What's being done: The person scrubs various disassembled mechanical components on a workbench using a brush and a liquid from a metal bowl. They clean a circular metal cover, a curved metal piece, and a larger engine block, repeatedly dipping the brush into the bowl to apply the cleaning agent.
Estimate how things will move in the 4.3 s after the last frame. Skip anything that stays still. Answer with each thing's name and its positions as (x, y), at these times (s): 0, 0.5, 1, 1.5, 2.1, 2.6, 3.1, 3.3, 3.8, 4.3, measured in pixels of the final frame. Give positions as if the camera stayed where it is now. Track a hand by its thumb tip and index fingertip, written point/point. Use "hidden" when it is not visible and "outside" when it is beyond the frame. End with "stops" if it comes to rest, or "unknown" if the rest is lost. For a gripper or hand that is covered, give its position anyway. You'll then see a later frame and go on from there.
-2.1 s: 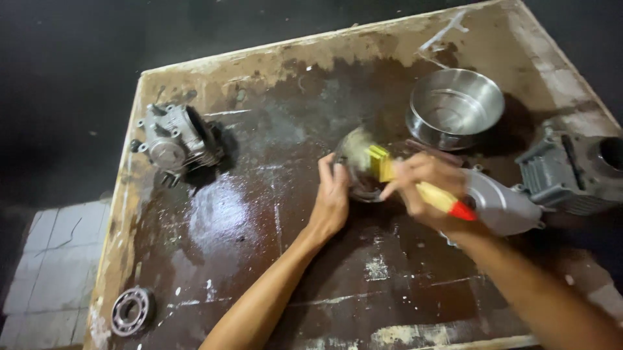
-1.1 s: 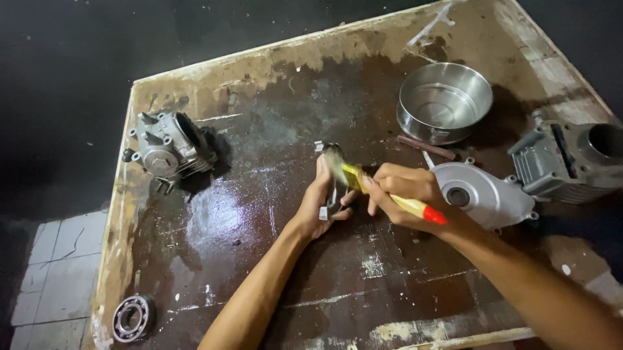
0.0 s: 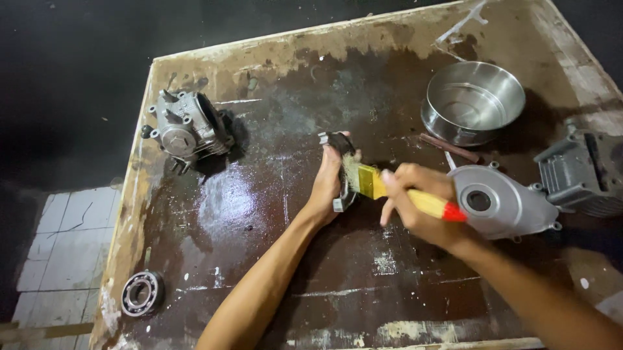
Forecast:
yellow paintbrush with red tip: (401, 192) (399, 195) (389, 204) (396, 197) (540, 81) (500, 70) (421, 163) (425, 160) (432, 162) (417, 185)
curved metal brake shoe: (345, 169) (339, 169) (341, 172) (337, 167) (360, 189) (354, 168) (352, 159) stops
left hand: (328, 147)/(347, 134) (323, 147)/(339, 133) (314, 147)/(339, 144) (301, 144)/(320, 140) (351, 156)/(347, 145) (352, 151)/(350, 133) (347, 148)/(368, 140) (347, 151)/(375, 159) (350, 153)/(372, 160) (353, 161)/(365, 142)
right hand: (391, 175)/(396, 185) (390, 177)/(396, 187) (382, 187)/(388, 203) (385, 183)/(392, 197) (527, 60)/(536, 79) (498, 52)/(502, 61) (403, 153)/(409, 159) (414, 145)/(419, 155) (421, 145)/(425, 155) (401, 177)/(407, 186)

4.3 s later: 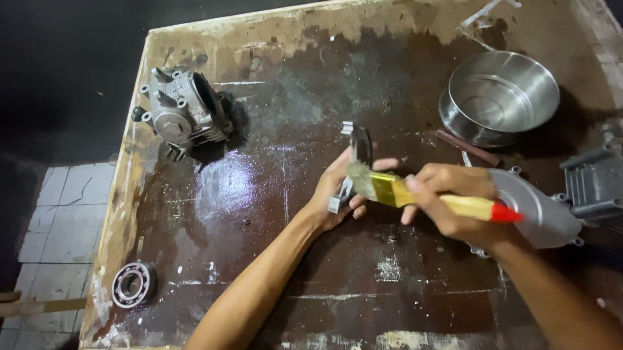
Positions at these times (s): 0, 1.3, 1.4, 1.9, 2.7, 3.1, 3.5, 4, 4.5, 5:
yellow paintbrush with red tip: (430, 198) (438, 202) (439, 210) (437, 209) (436, 190) (451, 175) (468, 174) (457, 177) (450, 198) (460, 190)
curved metal brake shoe: (358, 161) (367, 166) (368, 165) (366, 167) (367, 171) (366, 168) (375, 175) (369, 164) (367, 153) (368, 171)
left hand: (358, 161)/(373, 139) (357, 146)/(375, 158) (357, 146)/(376, 154) (351, 147)/(378, 151) (352, 149)/(373, 151) (350, 149)/(374, 149) (360, 152)/(377, 156) (354, 153)/(375, 147) (353, 153)/(365, 147) (349, 152)/(362, 154)
right hand: (412, 188)/(418, 199) (419, 190)/(424, 203) (419, 197)/(423, 212) (413, 197)/(427, 217) (421, 173)/(430, 182) (447, 153)/(454, 171) (469, 149)/(474, 167) (449, 155)/(458, 169) (436, 181)/(449, 192) (449, 168)/(459, 181)

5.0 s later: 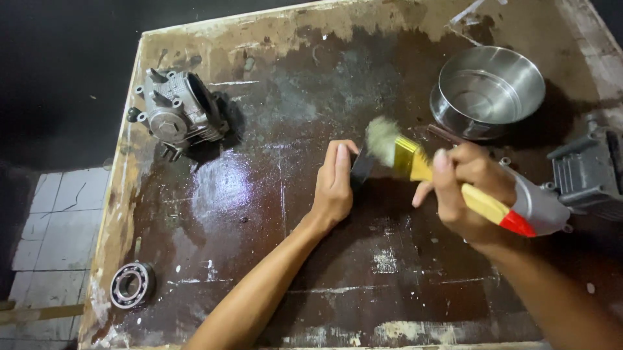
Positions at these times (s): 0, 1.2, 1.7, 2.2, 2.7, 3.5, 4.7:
yellow paintbrush with red tip: (448, 181) (441, 173) (433, 193) (425, 212) (437, 182) (422, 190) (430, 194)
curved metal brake shoe: (360, 167) (364, 169) (357, 150) (356, 148) (354, 143) (365, 146) (342, 133)
left hand: (341, 149)/(354, 151) (353, 147)/(352, 120) (344, 139)/(346, 113) (346, 145)/(338, 132) (346, 143)/(361, 138) (365, 157)/(361, 157) (336, 141)/(337, 138)
right hand: (436, 160)/(447, 173) (430, 156)/(442, 169) (418, 180)/(417, 178) (406, 195)/(425, 208) (426, 165)/(438, 180) (416, 190)/(419, 192) (411, 175)/(421, 197)

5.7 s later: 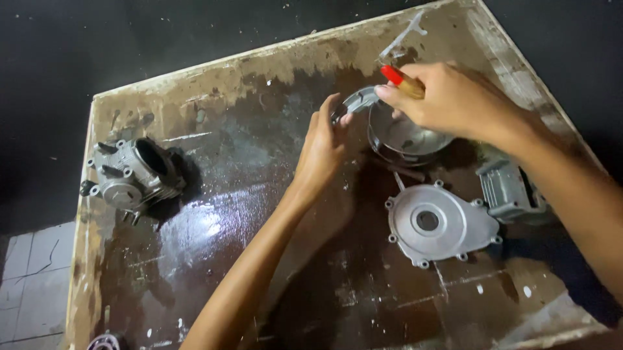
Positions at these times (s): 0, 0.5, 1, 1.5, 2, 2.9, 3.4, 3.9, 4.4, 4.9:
yellow paintbrush with red tip: (414, 90) (393, 58) (412, 54) (213, 120) (179, 168) (325, 196) (423, 166) (444, 98) (429, 106) (419, 119)
curved metal brake shoe: (358, 99) (368, 72) (374, 77) (362, 78) stops
finned engine cylinder head: (132, 179) (132, 179) (132, 179) (132, 179) (135, 174) (266, 191) (315, 189) (305, 190) (311, 191) (306, 194)
left hand: (349, 119)/(336, 94) (362, 95)/(346, 69) (369, 106)/(352, 70) (191, 161)/(170, 137) (147, 196)/(119, 186) (268, 227)/(248, 215) (315, 227)/(291, 211) (315, 217)/(267, 187) stops
right hand: (384, 96)/(417, 107) (389, 85)/(397, 71) (403, 88)/(408, 68) (189, 142)/(196, 131) (133, 171)/(159, 173) (280, 191)/(303, 188) (400, 148)/(418, 189) (432, 88)/(449, 94) (430, 87)/(430, 104) (447, 99)/(441, 106)

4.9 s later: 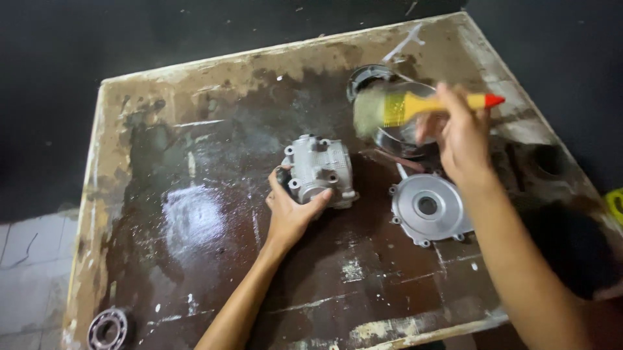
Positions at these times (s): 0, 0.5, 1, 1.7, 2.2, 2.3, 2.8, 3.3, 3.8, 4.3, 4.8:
yellow paintbrush with red tip: (426, 105) (387, 152) (392, 156) (412, 157) (414, 164) (412, 157) (411, 171) (416, 178) (414, 169) (403, 179) (402, 183)
right hand: (452, 87)/(446, 94) (396, 133)/(394, 148) (405, 136)/(402, 150) (413, 143)/(410, 161) (412, 150)/(413, 168) (428, 140)/(426, 155) (419, 157)/(425, 172) (404, 170)/(408, 173) (413, 165)/(408, 170) (411, 160)/(417, 177) (407, 166)/(419, 181)

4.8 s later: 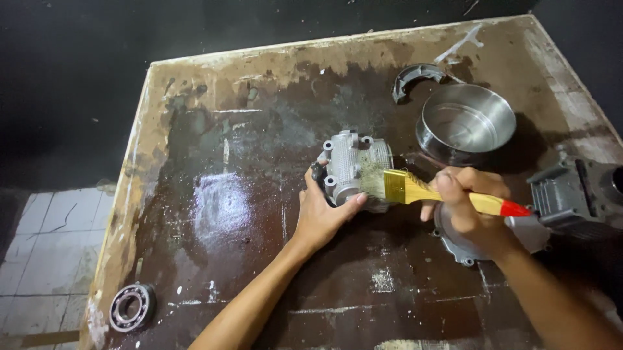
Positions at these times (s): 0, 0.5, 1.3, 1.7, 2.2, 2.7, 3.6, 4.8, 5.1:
yellow paintbrush with red tip: (443, 195) (442, 182) (447, 165) (456, 174) (440, 196) (474, 173) (463, 177) (443, 196) (445, 189)
right hand: (450, 177)/(462, 195) (457, 161)/(462, 180) (464, 147)/(464, 167) (448, 174)/(450, 191) (437, 189)/(433, 198) (494, 154)/(479, 167) (465, 168)/(457, 185) (450, 170)/(458, 191) (438, 174)/(447, 188)

